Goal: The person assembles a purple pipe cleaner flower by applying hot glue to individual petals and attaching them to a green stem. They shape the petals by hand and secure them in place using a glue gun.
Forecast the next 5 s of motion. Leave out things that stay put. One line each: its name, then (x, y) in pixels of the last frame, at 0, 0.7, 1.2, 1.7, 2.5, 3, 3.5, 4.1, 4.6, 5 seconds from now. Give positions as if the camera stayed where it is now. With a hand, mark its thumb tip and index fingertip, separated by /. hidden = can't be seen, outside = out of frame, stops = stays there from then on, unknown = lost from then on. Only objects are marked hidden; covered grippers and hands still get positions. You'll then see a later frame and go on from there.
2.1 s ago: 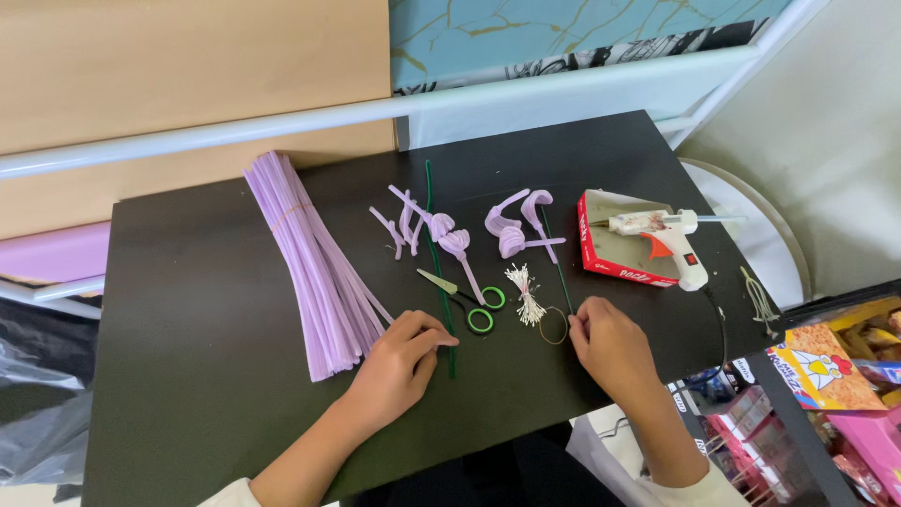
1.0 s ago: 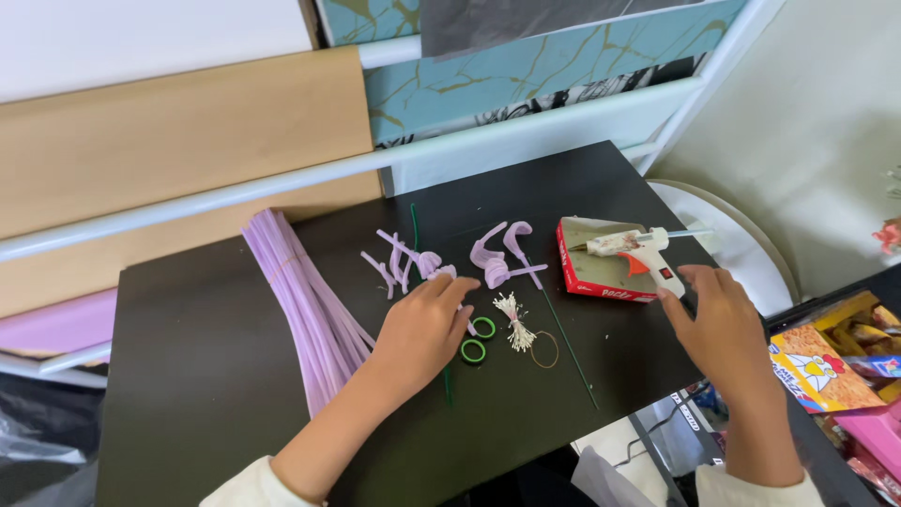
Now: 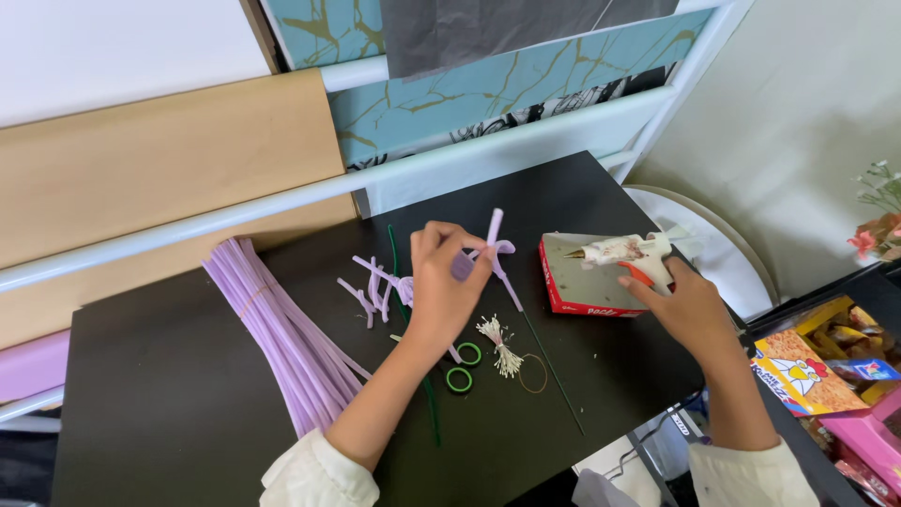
white hot glue gun with orange trigger: (636, 255) (688, 224) (572, 213) (539, 241) (521, 260) (497, 255) (508, 253) (521, 258) (530, 260) (526, 268)
curved purple pipe cleaner petal: (465, 262) (431, 244) (386, 244) (422, 265) (466, 295) (436, 286) (409, 284) (410, 285) (414, 276) (399, 272)
left hand: (490, 255)/(483, 258) (414, 253)/(413, 254) (375, 272)/(369, 274) (395, 274)/(396, 254) (472, 324)/(470, 311) (430, 304)/(437, 298) (409, 304)/(412, 300) (423, 302)/(418, 303) (423, 297)/(418, 294) (392, 286)/(404, 287)
right hand: (620, 282)/(660, 275) (684, 240)/(669, 256) (575, 225)/(555, 244) (531, 263)/(522, 261) (518, 276)/(509, 281) (519, 285)/(500, 280) (532, 296)/(509, 282) (512, 298)/(513, 289) (515, 306)/(499, 285) (507, 312)/(497, 298)

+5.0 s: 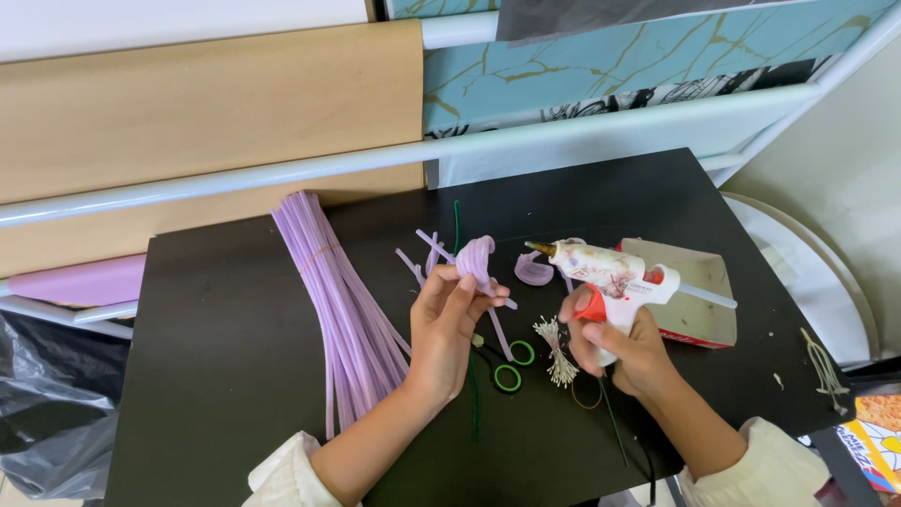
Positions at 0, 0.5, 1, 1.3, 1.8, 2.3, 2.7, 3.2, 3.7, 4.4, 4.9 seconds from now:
white hot glue gun with orange trigger: (615, 279) (614, 302) (613, 308) (612, 307) (611, 308) (610, 308) (610, 306) (610, 303) (608, 299) (607, 284) (596, 301)
curved purple pipe cleaner petal: (476, 263) (493, 273) (496, 273) (495, 274) (496, 275) (496, 276) (496, 276) (496, 276) (494, 276) (493, 295) (699, 447)
left hand: (467, 277)/(479, 281) (488, 288)/(494, 291) (492, 291)/(497, 291) (493, 291)/(495, 292) (494, 293)/(496, 295) (493, 293)/(494, 296) (492, 293)/(494, 296) (492, 293)/(492, 295) (491, 293)/(491, 295) (483, 317)/(493, 311) (684, 431)/(660, 445)
right hand: (587, 327)/(577, 308) (596, 336)/(577, 328) (586, 339)/(577, 343) (582, 341)/(582, 348) (580, 343)/(583, 350) (579, 339)/(589, 350) (579, 339)/(593, 354) (575, 340)/(588, 351) (582, 341)/(567, 324) (674, 331)/(570, 310) (574, 332)/(611, 307)

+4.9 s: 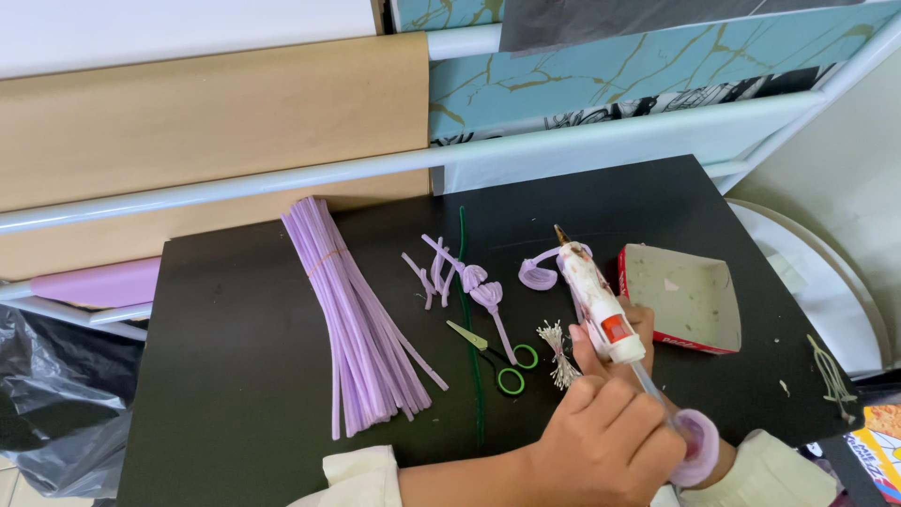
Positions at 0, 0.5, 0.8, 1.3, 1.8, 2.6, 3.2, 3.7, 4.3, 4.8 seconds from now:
white hot glue gun with orange trigger: (598, 304) (601, 309) (605, 308) (594, 304) (607, 289) (614, 298) (619, 304) stops
curved purple pipe cleaner petal: (695, 445) (705, 468) (708, 470) (694, 453) (500, 267) (495, 255) (510, 258) stops
left hand: (681, 429)/(658, 443) (693, 445)/(659, 474) (696, 447)/(668, 469) (680, 421)/(656, 446) (511, 288)/(506, 270) (494, 264)/(496, 266) (512, 273)/(510, 272) stops
right hand: (576, 334)/(613, 310) (577, 335)/(604, 320) (580, 337)/(615, 322) (580, 338)/(611, 321) (582, 324)/(571, 306) (593, 335)/(575, 324) (609, 331)/(581, 333) (605, 336)/(589, 347) (602, 332)/(585, 347) (598, 332)/(583, 350)

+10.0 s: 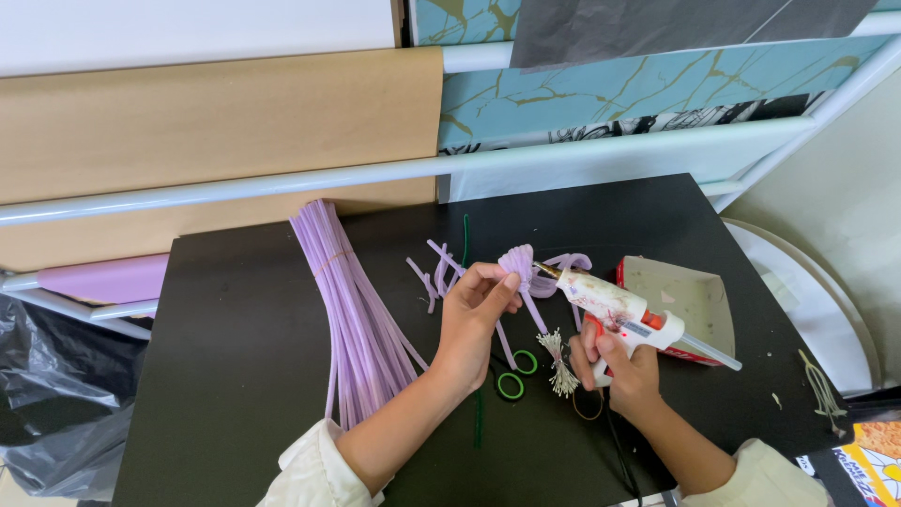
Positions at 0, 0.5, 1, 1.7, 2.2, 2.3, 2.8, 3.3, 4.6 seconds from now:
white hot glue gun with orange trigger: (619, 310) (619, 301) (670, 280) (706, 304) (689, 304) (690, 302) (669, 304) stops
curved purple pipe cleaner petal: (518, 266) (513, 264) (457, 218) (350, 245) (310, 218) (301, 226) (328, 247) (365, 268) (454, 310)
curved purple pipe cleaner petal: (542, 284) (542, 284) (542, 284) (542, 284) (542, 284) (542, 284) (542, 284) (512, 237) (502, 314)
left hand: (512, 278)/(514, 280) (510, 275)/(511, 277) (448, 229)/(451, 232) (343, 270)/(343, 260) (302, 244)/(296, 244) (289, 251)/(289, 253) (312, 271)/(307, 265) (349, 283)/(350, 283) (451, 332)/(450, 329)
right hand: (603, 338)/(587, 349) (626, 328)/(583, 321) (714, 283)/(647, 303) (709, 289)/(707, 349) (698, 308)/(729, 344) (700, 305)/(736, 329) (531, 259)/(537, 251) (519, 241)/(523, 246) (516, 331)/(515, 324)

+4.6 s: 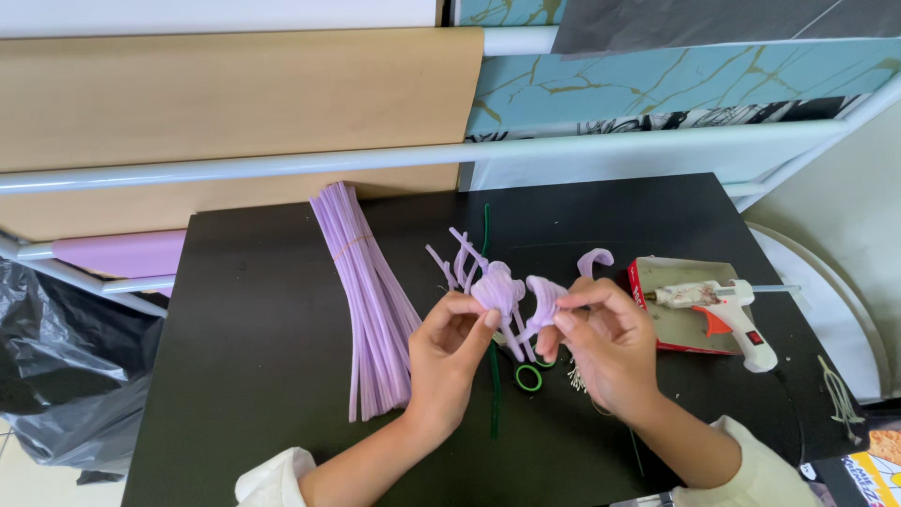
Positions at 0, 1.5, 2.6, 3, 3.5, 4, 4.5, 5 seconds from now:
curved purple pipe cleaner petal: (497, 293) (490, 321) stops
curved purple pipe cleaner petal: (543, 300) (520, 325) (518, 326) (518, 326) (525, 320) stops
left hand: (494, 315)/(492, 313) (492, 343)/(491, 340) (495, 347)/(494, 344) (496, 346)/(494, 343) (499, 346)/(498, 340) (489, 332)/(476, 303) (492, 336)/(482, 314) (487, 334)/(479, 315)
right hand: (562, 318)/(562, 311) (534, 337)/(533, 333) stops

